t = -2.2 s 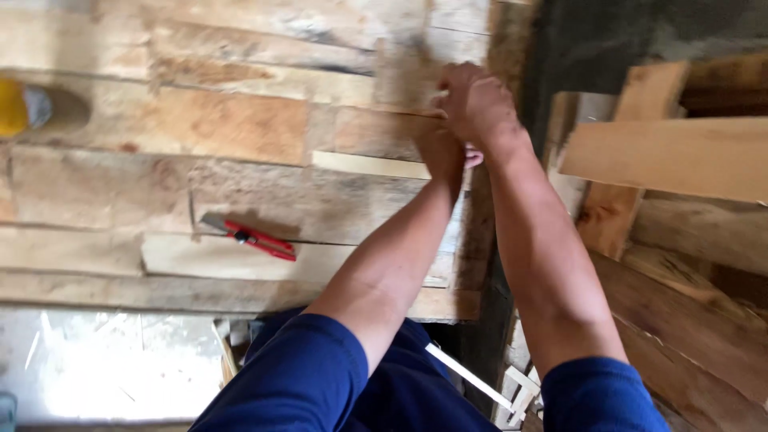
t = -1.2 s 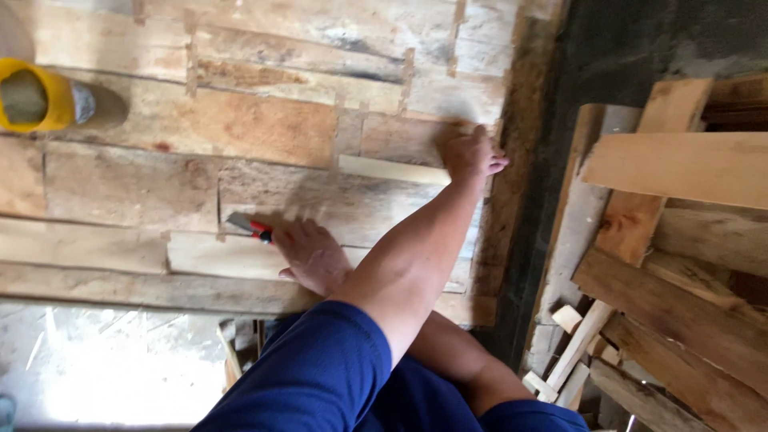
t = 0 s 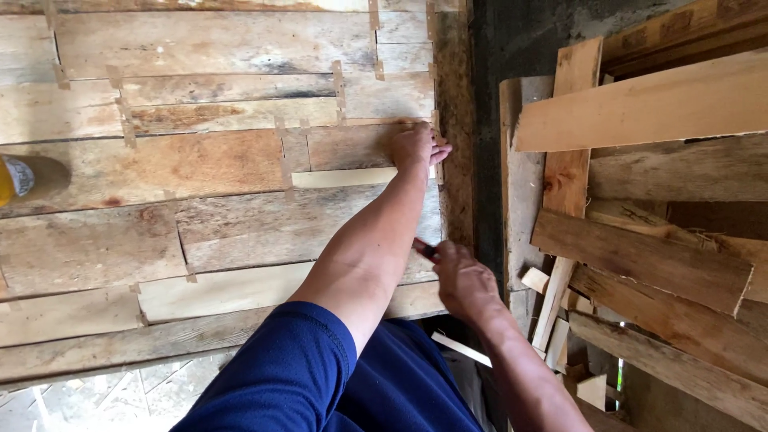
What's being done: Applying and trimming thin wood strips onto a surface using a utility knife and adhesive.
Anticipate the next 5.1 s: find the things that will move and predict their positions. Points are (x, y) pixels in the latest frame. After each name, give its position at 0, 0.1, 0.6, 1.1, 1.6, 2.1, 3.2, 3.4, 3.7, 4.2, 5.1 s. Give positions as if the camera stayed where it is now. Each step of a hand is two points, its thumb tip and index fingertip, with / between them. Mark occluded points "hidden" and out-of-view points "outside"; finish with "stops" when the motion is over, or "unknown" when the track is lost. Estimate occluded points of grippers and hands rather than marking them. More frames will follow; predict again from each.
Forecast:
red utility knife: (436, 254) (445, 245) (474, 158) (459, 126) (461, 125) (459, 126) (449, 134) (404, 170) (371, 201) stops
short strip of brown paper tape: hidden hidden hidden hidden hidden hidden hidden hidden (292, 155) (282, 199) (339, 177)
left hand: (428, 129)/(433, 134) (432, 131)/(434, 135) (435, 133)/(436, 134) (437, 131)/(437, 130) (435, 132)/(435, 131) (434, 133)/(436, 130) (401, 109)/(405, 116) (335, 106)/(345, 114) (273, 143)/(285, 146) (261, 190)/(275, 190) (331, 172)/(338, 169)
right hand: (441, 262)/(440, 250) (444, 258)/(448, 247) (477, 169)/(479, 162) (471, 153)/(471, 116) (475, 135)/(480, 120) (470, 128)/(477, 113) (451, 154)/(465, 127) (428, 182)/(426, 159) (394, 204)/(382, 187) (420, 125)/(437, 138) (369, 160)/(361, 153)

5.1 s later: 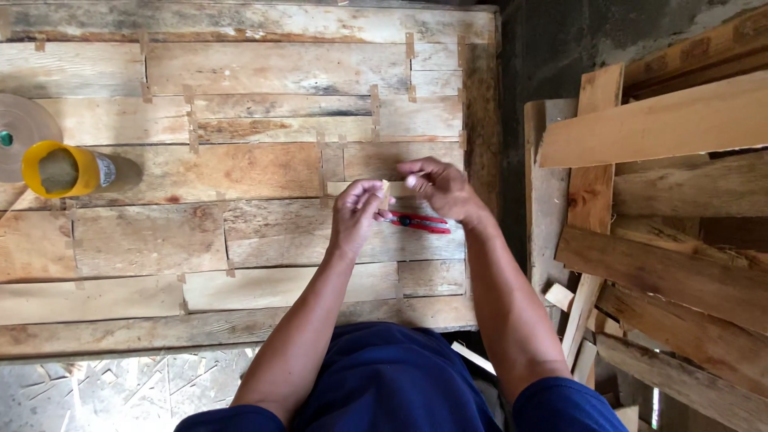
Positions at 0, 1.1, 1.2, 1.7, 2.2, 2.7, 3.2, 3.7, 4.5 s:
short strip of brown paper tape: (383, 192) (403, 138) (413, 112) (412, 63) (410, 66) (407, 74) (370, 186) (373, 213) (348, 219)
left hand: (377, 187)/(382, 185) (350, 201)/(329, 188) (333, 203)/(312, 192) (341, 207)/(313, 191) (342, 207)/(312, 191) (338, 205)/(310, 189) (369, 191)/(361, 182) (373, 210)/(375, 205) (351, 228)/(351, 210)
right hand: (411, 177)/(404, 171) (413, 126)/(413, 139) (418, 97)/(418, 114) (417, 64)/(415, 62) (412, 60)/(410, 61) (411, 67)/(414, 76) (374, 185)/(382, 184) (380, 196)/(372, 183) (433, 217)/(422, 203)

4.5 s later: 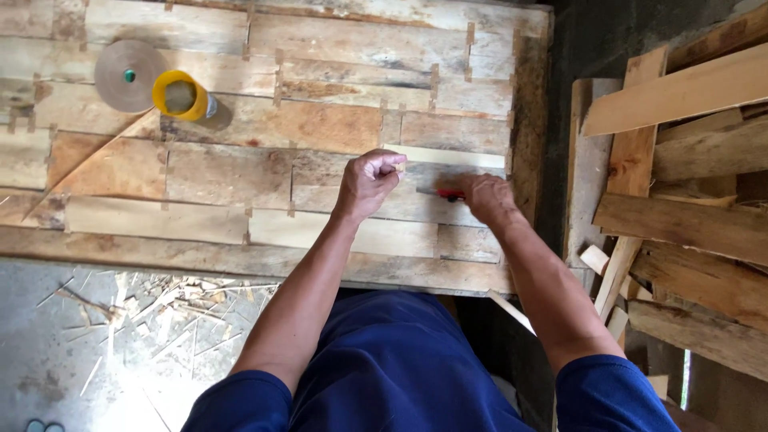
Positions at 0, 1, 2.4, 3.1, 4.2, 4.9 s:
red utility knife: (457, 194) (416, 191) (404, 193) (409, 216) (402, 210) (402, 210)
short strip of brown paper tape: (400, 167) (377, 174) (377, 174) (373, 182) hidden hidden
small snippet of brown paper tape: hidden hidden hidden (372, 154) (397, 169) (501, 113)
left hand: (401, 175)/(403, 159) (377, 177)/(388, 163) (381, 181)/(391, 168) (375, 184)/(370, 136) (386, 198)/(361, 131) (312, 217)/(276, 169)
right hand: (473, 187)/(464, 175) (429, 200)/(432, 195) (422, 197)/(421, 195) (420, 214)/(422, 217) (402, 172)/(410, 166) (500, 117)/(508, 108)

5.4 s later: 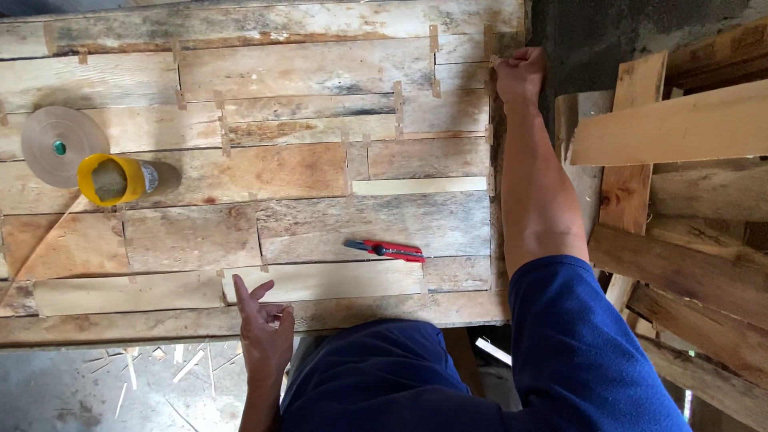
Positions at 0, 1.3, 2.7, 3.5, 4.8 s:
short strip of brown paper tape: hidden (289, 304) (287, 305) (290, 310) (359, 273)
small snippet of brown paper tape: (493, 61) (486, 67) (487, 78) stops
left hand: (289, 307)/(231, 276) (291, 305)/(231, 274) (290, 305)/(230, 275) (293, 310)/(234, 280) (349, 271)/(296, 225)
right hand: (503, 60)/(516, 51) (491, 62)/(508, 55) (487, 70)/(518, 64) (499, 71)/(521, 71) (372, 273)/(370, 266)

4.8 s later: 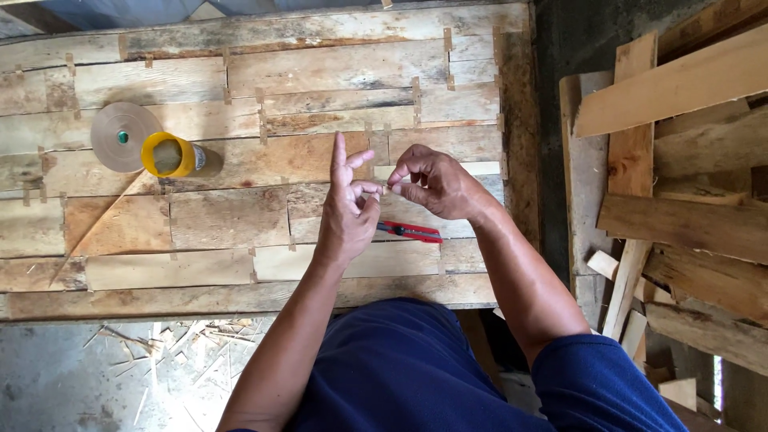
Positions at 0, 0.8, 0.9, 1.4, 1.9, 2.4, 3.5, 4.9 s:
short strip of brown paper tape: (383, 190) (391, 178) (410, 136) (450, 57) (449, 55) (449, 53) (450, 51) (437, 52)
left hand: (374, 193)/(332, 135) (332, 205)/(322, 199) (328, 223)/(319, 220) (336, 246)/(317, 235) (336, 245)/(317, 234) (336, 246)/(317, 235) (329, 248)/(316, 239) (326, 247)/(312, 237)
right hand: (394, 191)/(392, 186) (399, 167)/(396, 174) (422, 123)/(420, 134) (456, 54)/(448, 61) (458, 55)/(452, 57) (457, 57)/(450, 59) (456, 52)/(465, 47) (414, 195)/(409, 170)

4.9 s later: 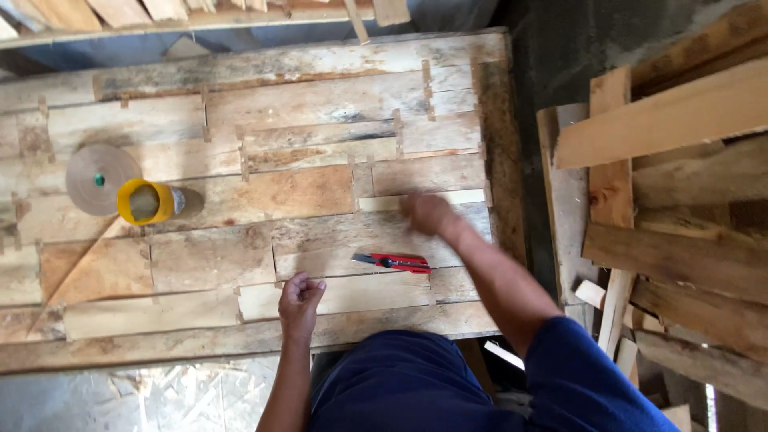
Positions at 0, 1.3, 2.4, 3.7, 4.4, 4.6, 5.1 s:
red utility knife: (391, 262) (489, 179) (491, 153) (483, 168) (483, 160) (473, 156) (471, 155)
left hand: (323, 284)/(308, 274) (292, 312)/(282, 307) (287, 308)/(281, 307) stops
right hand: (408, 227)/(401, 202) (484, 192)/(492, 186) (484, 170)/(491, 154) (485, 178)/(489, 166) (477, 181)/(484, 173) stops

